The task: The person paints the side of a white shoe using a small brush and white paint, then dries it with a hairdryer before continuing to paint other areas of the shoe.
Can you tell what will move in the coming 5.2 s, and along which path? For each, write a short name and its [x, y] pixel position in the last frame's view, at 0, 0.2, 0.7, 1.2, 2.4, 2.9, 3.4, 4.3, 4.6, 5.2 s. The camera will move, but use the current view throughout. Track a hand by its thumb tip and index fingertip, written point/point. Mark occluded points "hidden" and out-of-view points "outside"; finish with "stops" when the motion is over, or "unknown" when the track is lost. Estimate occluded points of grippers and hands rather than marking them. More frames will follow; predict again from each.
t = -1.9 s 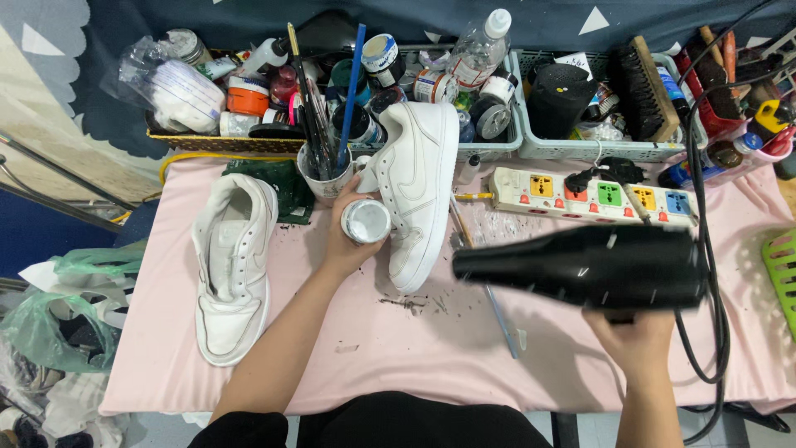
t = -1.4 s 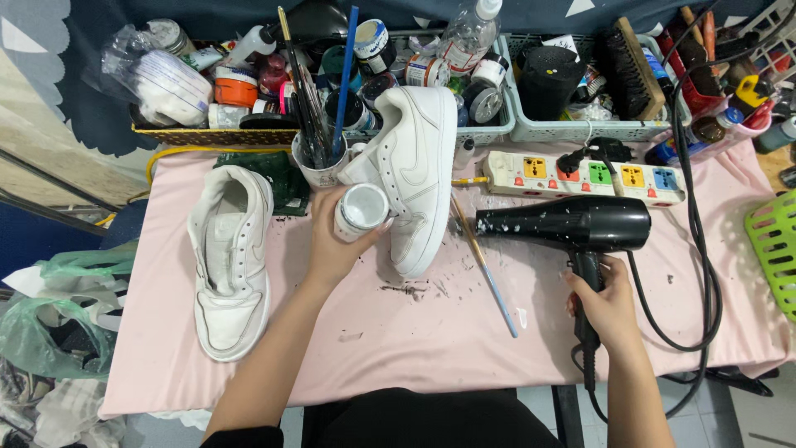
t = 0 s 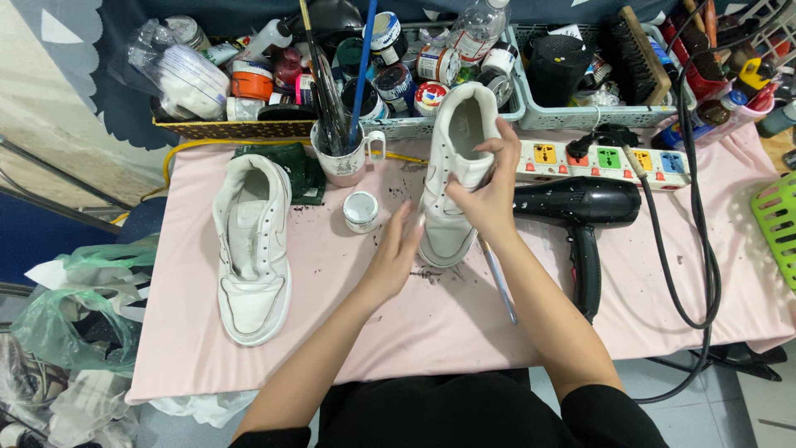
white sneaker: [455, 177] [461, 176] [491, 171] [467, 181] [394, 171] [387, 186] [383, 207] [291, 208] [307, 204] [351, 188]
small white paint jar: [361, 212] [361, 212] [361, 212] [361, 212] hidden hidden hidden [395, 216] [435, 243] [430, 237]
left hand: [417, 228]/[406, 205] [406, 185]/[428, 189] [410, 186]/[435, 167] [425, 170]/[433, 152] [380, 201]/[357, 185] [363, 219]/[356, 201] [348, 241]/[360, 203] [287, 237]/[272, 222] [301, 233]/[294, 210] [351, 212]/[334, 206]
right hand: [451, 179]/[480, 148] [469, 173]/[494, 149] [542, 166]/[547, 138] [520, 172]/[523, 142] [482, 219]/[481, 182] [467, 222]/[478, 187] [453, 244]/[482, 188] [384, 242]/[406, 179] [435, 266]/[457, 203] [465, 246]/[480, 218]

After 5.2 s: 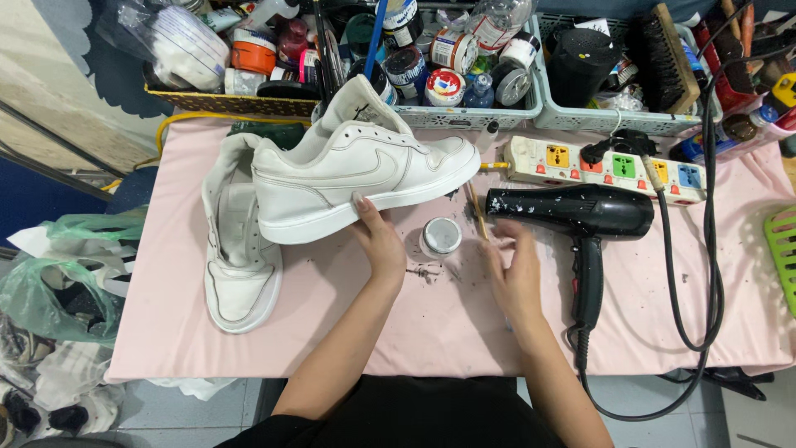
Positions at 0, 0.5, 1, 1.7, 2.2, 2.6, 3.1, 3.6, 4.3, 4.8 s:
paintbrush with wood and blue handle: [483, 228] [540, 278] [582, 257] [489, 225] [500, 220] [493, 219] [565, 215] [552, 188] [525, 194] [513, 208]
left hand: [359, 203]/[341, 195] [373, 210]/[357, 202] [366, 209]/[348, 202] [356, 207]/[343, 204] [354, 205]/[340, 203] [354, 206]/[342, 204] [347, 208]/[330, 205] [344, 200]/[316, 205] [343, 221]/[342, 204] [357, 220]/[357, 204]
right hand: [476, 246]/[494, 218] [550, 261]/[538, 242] [533, 259]/[526, 244] [460, 233]/[474, 229] [464, 232]/[477, 228] [469, 229]/[484, 227] [506, 220]/[512, 228] [588, 199]/[549, 201] [535, 224]/[553, 227] [492, 227]/[513, 232]

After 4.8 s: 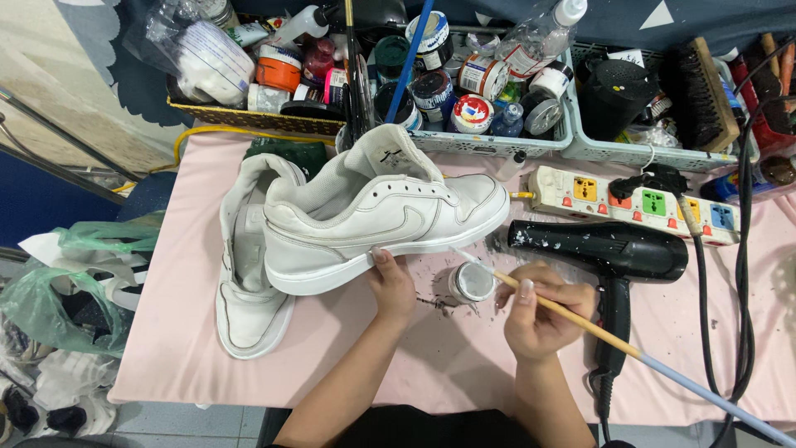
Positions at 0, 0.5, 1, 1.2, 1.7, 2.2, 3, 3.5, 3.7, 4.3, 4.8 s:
white sneaker: [382, 221] [382, 223] [379, 225] [374, 223] [378, 224] [375, 230] [368, 230] stops
paintbrush with wood and blue handle: [603, 336] [524, 349] [544, 345] [526, 343] [519, 348] [541, 344] [579, 342] [547, 335] [619, 316] [620, 318] [643, 310]
left hand: [375, 252]/[375, 232] [385, 247]/[378, 235] [383, 252]/[379, 230] [376, 252]/[364, 233] [390, 247]/[378, 233] [380, 260]/[368, 236] [370, 261]/[353, 239] [367, 252]/[361, 236] [368, 255]/[368, 235] [364, 255]/[368, 235] [360, 262]/[349, 238]
right hand: [522, 279]/[544, 286] [478, 290]/[497, 296] [501, 277]/[522, 284] [471, 287]/[492, 289] [472, 285]/[489, 289] [497, 276]/[512, 282] [508, 279]/[529, 280] [501, 285]/[517, 288] [541, 258]/[561, 263] [543, 255]/[563, 259] [548, 259]/[565, 261]

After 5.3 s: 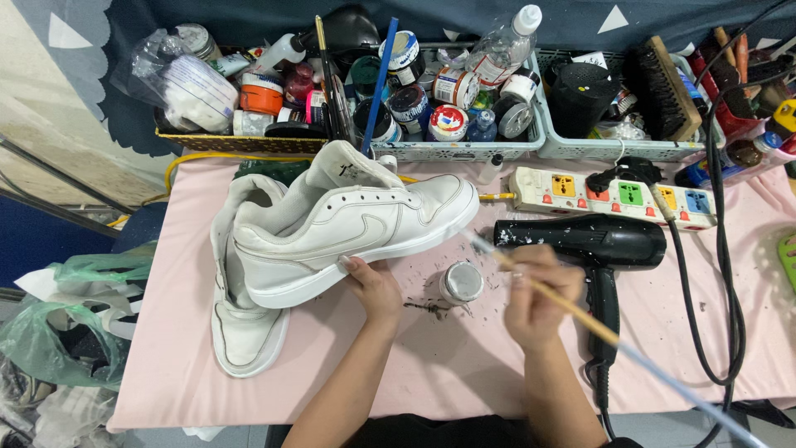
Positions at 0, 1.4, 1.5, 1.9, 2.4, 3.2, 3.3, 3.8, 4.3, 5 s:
paintbrush with wood and blue handle: [597, 329] [615, 237] [619, 237] [622, 299] [506, 347] [576, 325] [576, 329] [558, 338] [564, 336] [600, 327]
left hand: [341, 265]/[334, 245] [340, 259]/[327, 238] [340, 257]/[327, 236] [344, 256]/[330, 240] [350, 256]/[340, 244] [352, 255]/[344, 237] [353, 254]/[342, 236] [356, 255]/[341, 236] [353, 254]/[339, 242] [340, 259]/[331, 244]
right hand: [515, 269]/[536, 271] [528, 241]/[535, 243] [545, 240]/[552, 243] [535, 262]/[547, 269] [468, 285]/[481, 291] [487, 268]/[504, 270] [501, 269]/[519, 273] [491, 273]/[508, 281] [498, 269]/[509, 278] [538, 266]/[553, 275]

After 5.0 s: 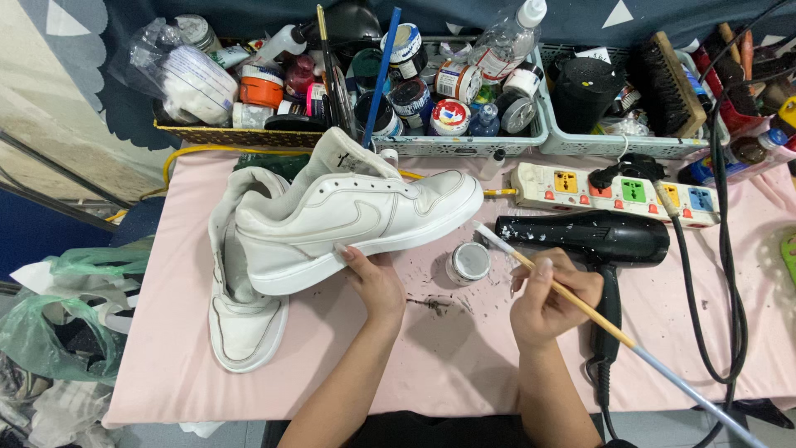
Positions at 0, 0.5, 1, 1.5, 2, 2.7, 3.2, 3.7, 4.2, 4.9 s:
white sneaker: [354, 219] [350, 225] [347, 220] [342, 214] [345, 214] [341, 212] [338, 212] [334, 213] [324, 205] [320, 202]
small white paint jar: [468, 264] [468, 264] [468, 264] [468, 264] [473, 258] [473, 255] [446, 309] [427, 323] [408, 283] [419, 224]
paintbrush with wood and blue handle: [603, 324] [565, 322] [572, 336] [580, 261] [543, 259] [622, 226] [558, 215] [508, 244] [524, 277] [480, 209]
left hand: [341, 253]/[332, 238] [340, 258]/[333, 234] [338, 255]/[328, 234] [333, 253]/[319, 232] [334, 252]/[323, 231] [333, 252]/[317, 228] [330, 251]/[316, 231] [327, 252]/[310, 234] [317, 246]/[304, 231] [310, 245]/[302, 224]
right hand: [541, 262]/[556, 271] [521, 263]/[538, 267] [514, 274]/[529, 279] [496, 261]/[502, 255] [491, 258]/[502, 256] [548, 219]/[555, 223] [490, 268]/[492, 264] [466, 279]/[468, 280] [437, 289]/[440, 287] [439, 223]/[447, 218]

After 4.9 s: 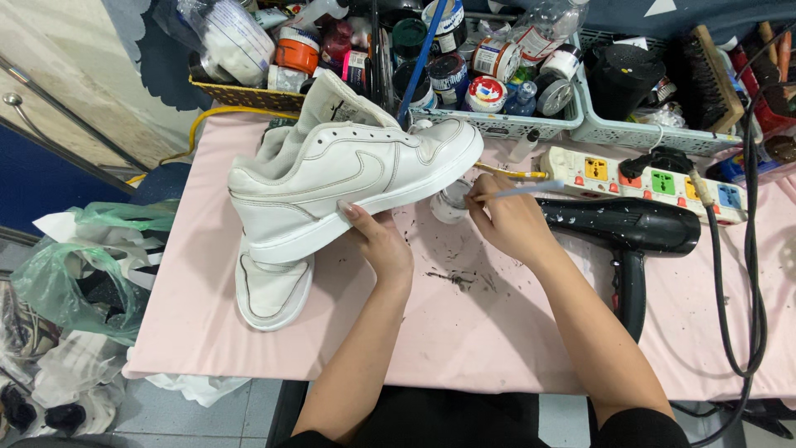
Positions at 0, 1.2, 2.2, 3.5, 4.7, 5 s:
white sneaker: [352, 173] [384, 171] [410, 184] [393, 180] stops
paintbrush with wood and blue handle: [512, 192] [605, 285] [634, 270] [522, 295] [566, 307] [620, 276]
left hand: [342, 213]/[330, 195] [389, 197]/[357, 189] [381, 202]/[387, 184] [357, 205]/[371, 184] [359, 211]/[369, 180] [359, 211]/[366, 180]
right hand: [469, 203]/[478, 199] [550, 232]/[568, 241] [588, 223]/[595, 235] [467, 249]/[479, 251] [515, 238]/[531, 240] [561, 214]/[579, 220]

